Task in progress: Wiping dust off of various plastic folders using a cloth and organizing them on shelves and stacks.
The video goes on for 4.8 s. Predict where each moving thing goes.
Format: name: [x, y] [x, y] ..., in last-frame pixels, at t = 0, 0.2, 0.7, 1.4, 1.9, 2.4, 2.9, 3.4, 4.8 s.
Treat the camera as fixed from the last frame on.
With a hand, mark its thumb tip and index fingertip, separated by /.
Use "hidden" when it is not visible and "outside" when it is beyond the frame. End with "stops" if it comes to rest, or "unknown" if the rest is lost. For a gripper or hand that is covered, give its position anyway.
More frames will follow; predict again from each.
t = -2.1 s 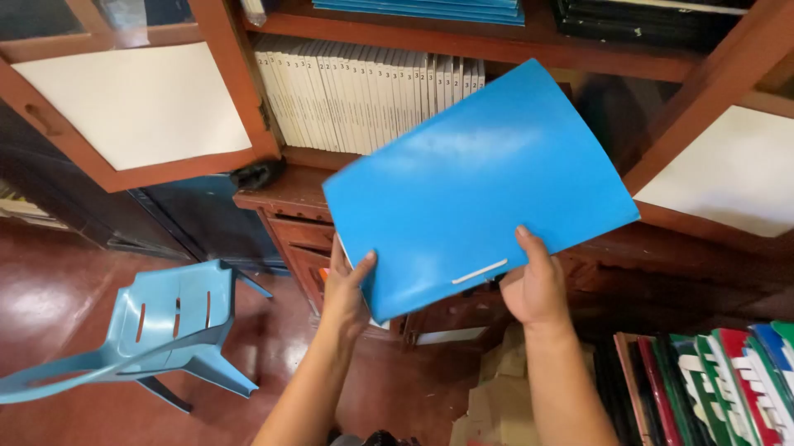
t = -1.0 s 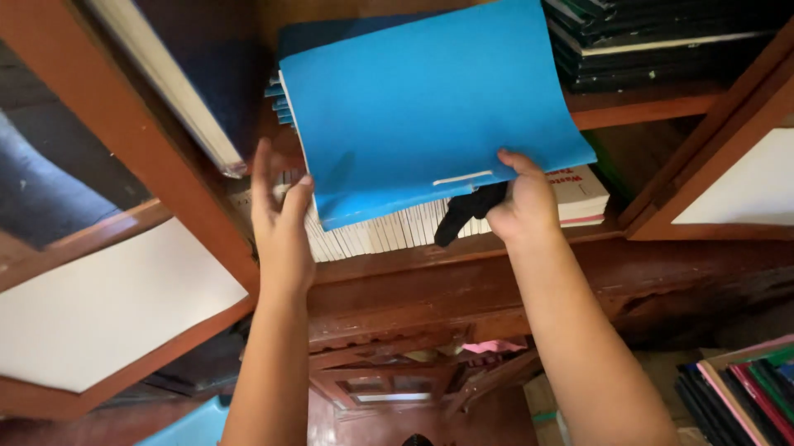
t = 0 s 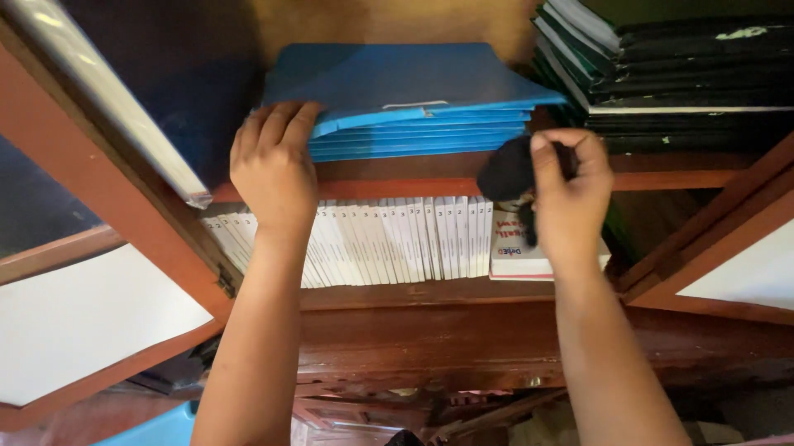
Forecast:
light blue plastic folder: [403, 81] [399, 80] [400, 69] [403, 58] [402, 61] [401, 59] [415, 74] [415, 74] hidden
black cloth: [511, 173] [493, 171] [563, 188] [559, 185] [552, 187] [554, 192] [487, 205] [502, 345] outside
left hand: [303, 122]/[313, 103] [306, 114]/[322, 104] [367, 108]/[384, 81] [361, 105]/[382, 71] [358, 107]/[378, 79] [361, 105]/[379, 72] [386, 149]/[399, 138] [494, 337]/[494, 321] outside
right hand: [537, 145]/[541, 144] [500, 148]/[499, 112] [489, 141]/[474, 88] [480, 135]/[469, 87] [480, 132]/[480, 81] [479, 133]/[480, 82] [500, 198]/[488, 178] [514, 328]/[510, 311] outside

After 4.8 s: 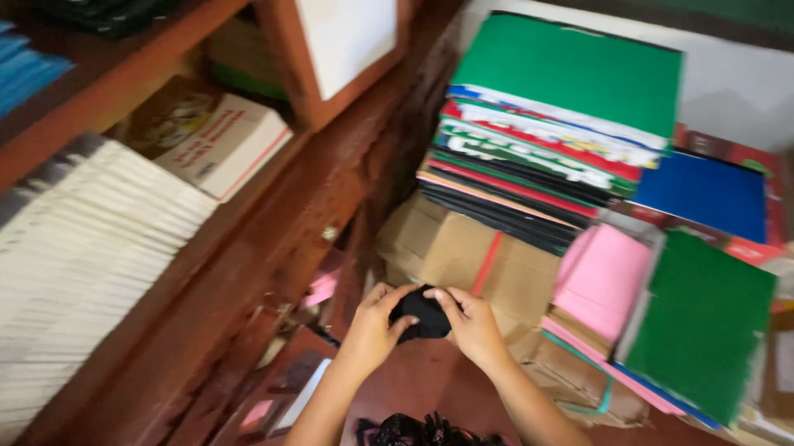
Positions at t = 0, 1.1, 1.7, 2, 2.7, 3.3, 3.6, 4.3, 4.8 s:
black cloth: [422, 313] [786, 413] outside outside outside outside outside outside outside
dark green plastic folder: [701, 325] [701, 325] [702, 351] [703, 350] [717, 347] [721, 346] [731, 350] [733, 338] [719, 348]
left hand: [410, 325]/[416, 287] [726, 363]/[722, 354] [701, 369]/[682, 349] [741, 381]/[699, 338] [736, 377]/[684, 340] [757, 372]/[698, 340] [762, 371]/[704, 343] [744, 341]/[717, 342] [718, 351]/[706, 350]
right hand: [442, 295]/[429, 297] outside outside outside outside outside outside outside outside

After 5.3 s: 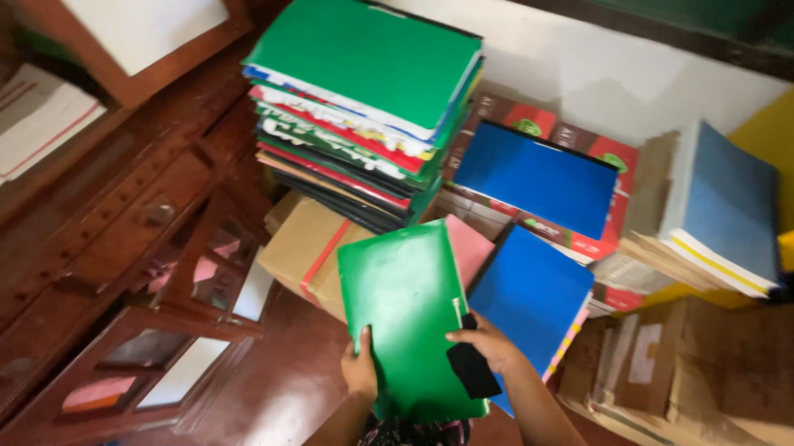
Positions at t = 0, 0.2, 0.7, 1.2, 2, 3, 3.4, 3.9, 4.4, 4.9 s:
black cloth: [471, 365] [434, 347] [415, 265] [493, 319] [569, 380] [588, 376] [576, 351] [541, 251] [511, 237] [529, 256]
dark green plastic folder: [409, 320] [366, 319] [330, 254] [332, 253] [337, 260] stops
blue folder with yellow tabs: [531, 304] [531, 304] [531, 304] [531, 304] [538, 323] [547, 307] [538, 281] [565, 188] [539, 200] [551, 194]
left hand: [366, 332]/[367, 338] [329, 344]/[343, 356] [339, 280]/[334, 294] [333, 283]/[326, 298] [458, 314]/[441, 297] [526, 323]/[512, 306] [513, 270]/[494, 245] [553, 217]/[574, 202] [494, 223]/[482, 199] [495, 220]/[492, 200]
right hand: [451, 339]/[453, 310] [410, 327]/[404, 297] [413, 236]/[409, 213] [498, 293]/[501, 274] [579, 354]/[591, 337] [590, 346]/[586, 340] [578, 317]/[576, 313] [563, 230]/[559, 231] [537, 222]/[529, 228] [530, 231]/[532, 237]

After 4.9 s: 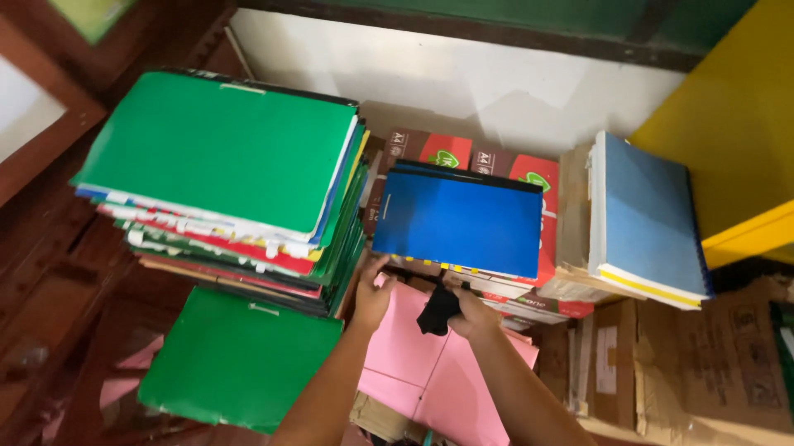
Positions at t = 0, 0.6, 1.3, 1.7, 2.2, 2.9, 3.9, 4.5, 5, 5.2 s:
black cloth: [438, 310] [408, 334] [350, 340] [324, 331] [320, 348] [338, 406] [326, 413] [297, 292] [346, 253] [333, 304]
bright green folder with black spine: [221, 151] [221, 151] [221, 151] [201, 147] [216, 222] [248, 342] [229, 361] [234, 351] stops
blue folder with red tabs: hidden hidden hidden hidden [188, 153] [188, 153] [188, 153] [188, 153] [212, 155] [218, 161]
left hand: [396, 276]/[389, 254] [373, 332]/[386, 313] [313, 239]/[268, 197] [296, 230]/[278, 200] [266, 377]/[252, 339] [167, 411]/[212, 381] [176, 402]/[172, 432] [185, 345]/[201, 333] [240, 266]/[251, 252] [256, 267]/[254, 250]
right hand: [431, 285]/[440, 284] [404, 300]/[401, 296] [349, 304]/[349, 284] [331, 296]/[331, 277] [316, 282]/[332, 264] [303, 386]/[306, 345] [289, 387]/[308, 370] [215, 267]/[227, 218] [274, 253]/[262, 237] [288, 258]/[274, 252]

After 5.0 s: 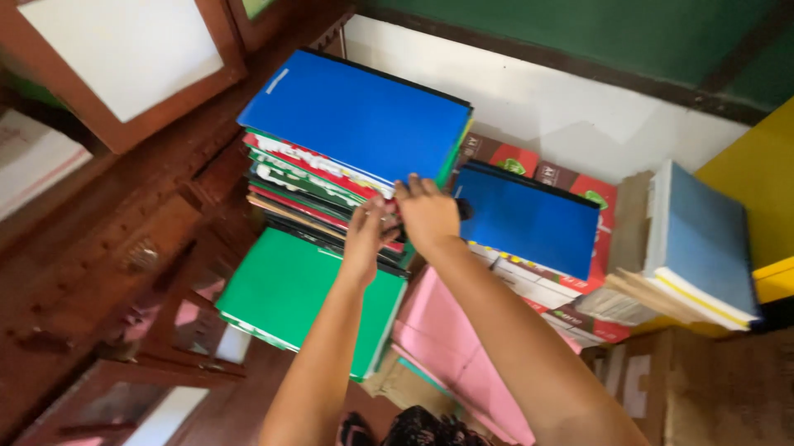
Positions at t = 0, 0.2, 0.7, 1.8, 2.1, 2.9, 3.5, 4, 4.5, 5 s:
black cloth: [463, 209] [446, 248] [454, 242] [527, 307] [584, 333] [608, 320] [581, 300] [574, 303] [577, 322] [582, 322]
blue folder with yellow tabs: [525, 222] [525, 222] [525, 222] [525, 222] [525, 222] [525, 222] [537, 249] [546, 271] [547, 280] [546, 281]
blue folder with red tabs: [357, 120] [364, 124] [365, 119] [434, 192] [477, 229] [526, 237] [525, 226] [515, 222] [538, 227] [534, 228]
left hand: [381, 202]/[380, 198] [396, 204]/[387, 195] [439, 189]/[435, 152] [489, 249]/[478, 222] [432, 261]/[430, 255] [481, 232]/[480, 230] [501, 238]/[488, 245] [489, 246]/[479, 251] [516, 245]/[496, 248] [513, 232]/[490, 251]
right hand: [405, 199]/[397, 185] [418, 203]/[409, 196] [447, 195]/[448, 167] [523, 246]/[524, 240] [571, 278]/[566, 271] [612, 272]/[611, 269] [590, 273]/[603, 262] [589, 276]/[599, 275] [597, 297]/[600, 299] [593, 278]/[594, 289]

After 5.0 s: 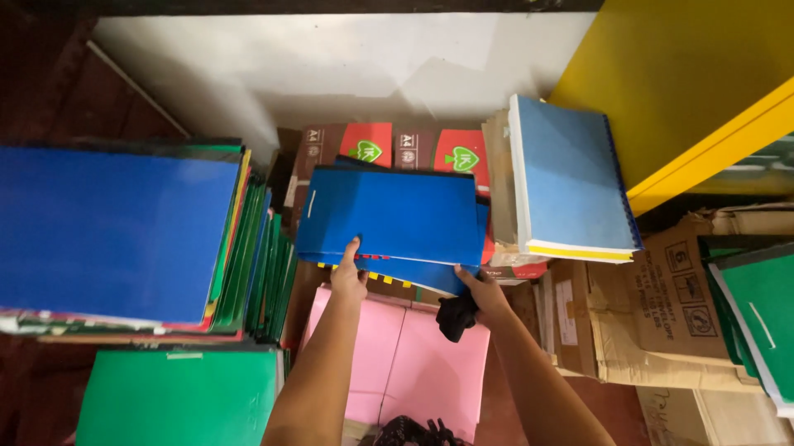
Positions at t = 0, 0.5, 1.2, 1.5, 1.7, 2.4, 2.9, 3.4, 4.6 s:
black cloth: [455, 316] [454, 382] outside outside outside [504, 373] [494, 399] [493, 402] hidden
blue folder with yellow tabs: [416, 274] [412, 337] outside outside outside outside outside outside hidden
blue folder with black spine: [360, 164] [363, 203] [357, 296] [354, 334] [352, 333] hidden hidden hidden hidden
blue folder with red tabs: [388, 216] [389, 267] [394, 393] [395, 404] [393, 401] [407, 399] [401, 386] [402, 384] [390, 395]
left hand: [358, 239]/[348, 261] [352, 285]/[350, 294] [358, 442]/[356, 431] outside/[341, 445] [338, 441]/[333, 438] [363, 421]/[350, 431] [348, 393]/[335, 402] [347, 389]/[327, 380] [360, 386]/[322, 360]
right hand: [450, 266]/[462, 268] [453, 333]/[458, 323] outside outside outside [460, 372]/[450, 334] [461, 355]/[458, 331] [457, 358]/[457, 332] [442, 385]/[438, 352]

